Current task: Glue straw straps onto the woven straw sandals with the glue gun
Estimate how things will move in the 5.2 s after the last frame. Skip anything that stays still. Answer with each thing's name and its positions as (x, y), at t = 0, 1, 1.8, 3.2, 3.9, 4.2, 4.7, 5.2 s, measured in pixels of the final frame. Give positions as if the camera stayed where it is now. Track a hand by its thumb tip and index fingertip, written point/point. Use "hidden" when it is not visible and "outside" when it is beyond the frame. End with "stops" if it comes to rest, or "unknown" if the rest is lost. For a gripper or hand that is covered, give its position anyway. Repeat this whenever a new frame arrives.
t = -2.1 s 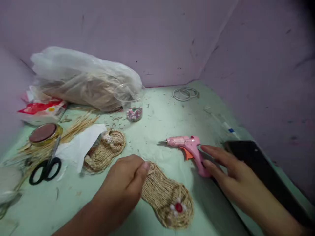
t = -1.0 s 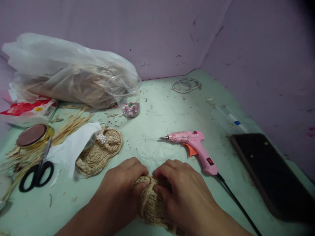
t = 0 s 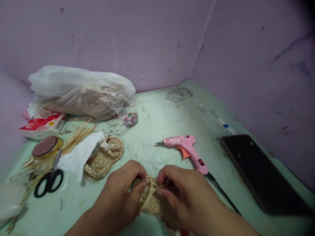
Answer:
woven straw sandal with red bead flower: (156, 203) (151, 199) (150, 200) (158, 207) (163, 221) (165, 225) (165, 223) (170, 228)
left hand: (142, 181)/(143, 184) (141, 186)/(138, 200) (137, 179)/(146, 176) (142, 192)/(141, 181) (140, 191)/(147, 179) (143, 195)/(150, 186) (146, 202)/(153, 203) (164, 181)/(167, 162)
right hand: (163, 192)/(160, 189) (157, 187)/(152, 184) (156, 188)/(151, 186) (164, 188)/(161, 177) (172, 181)/(164, 175) (181, 173)/(169, 169) (170, 173)/(163, 174) (181, 177)/(172, 164)

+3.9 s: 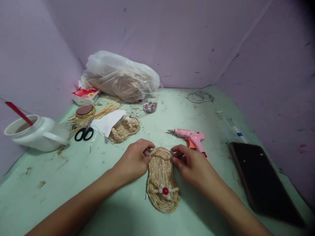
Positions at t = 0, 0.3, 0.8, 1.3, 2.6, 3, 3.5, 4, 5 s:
woven straw sandal with red bead flower: (162, 180) (163, 180) (164, 180) (168, 179) (155, 172) (153, 173) (153, 176) (154, 179) (158, 167)
left hand: (149, 156)/(155, 150) (151, 158)/(158, 154) (152, 164)/(157, 167) (171, 150)/(177, 139) (145, 157)/(146, 160) (146, 160)/(149, 164) (147, 166)/(154, 170) (148, 160)/(152, 165) (143, 149)/(142, 142)
right hand: (175, 158)/(170, 153) (185, 153)/(175, 148) (177, 147)/(170, 148) (184, 157)/(179, 146) (158, 173)/(149, 149) (156, 169)/(153, 163) (158, 173)/(153, 163) (156, 168)/(155, 161) (164, 157)/(163, 148)

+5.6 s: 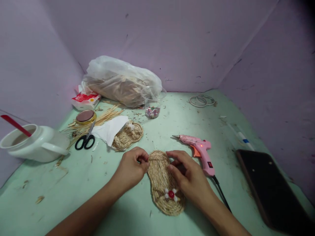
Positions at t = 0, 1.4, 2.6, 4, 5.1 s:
woven straw sandal with red bead flower: (164, 183) (164, 183) (164, 184) (163, 171) (163, 167)
left hand: (146, 165)/(149, 164) (146, 166)/(148, 166) (147, 169)/(153, 161) (154, 180)/(156, 156) (154, 177)/(158, 156)
right hand: (172, 165)/(166, 155) (172, 167)/(166, 162) (177, 167)/(169, 165) (164, 179)/(161, 150) (163, 178)/(162, 145)

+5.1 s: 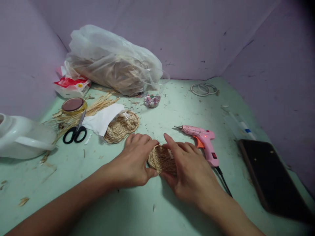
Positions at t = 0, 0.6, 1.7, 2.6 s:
woven straw sandal with red bead flower: (166, 161) (165, 160) (180, 162) (184, 158)
left hand: (155, 171)/(159, 148) (156, 170)/(160, 148) (164, 164)/(166, 166) (163, 141)/(168, 138)
right hand: (166, 171)/(164, 136) (165, 169)/(163, 137) (207, 170)/(199, 165) (213, 164)/(206, 159)

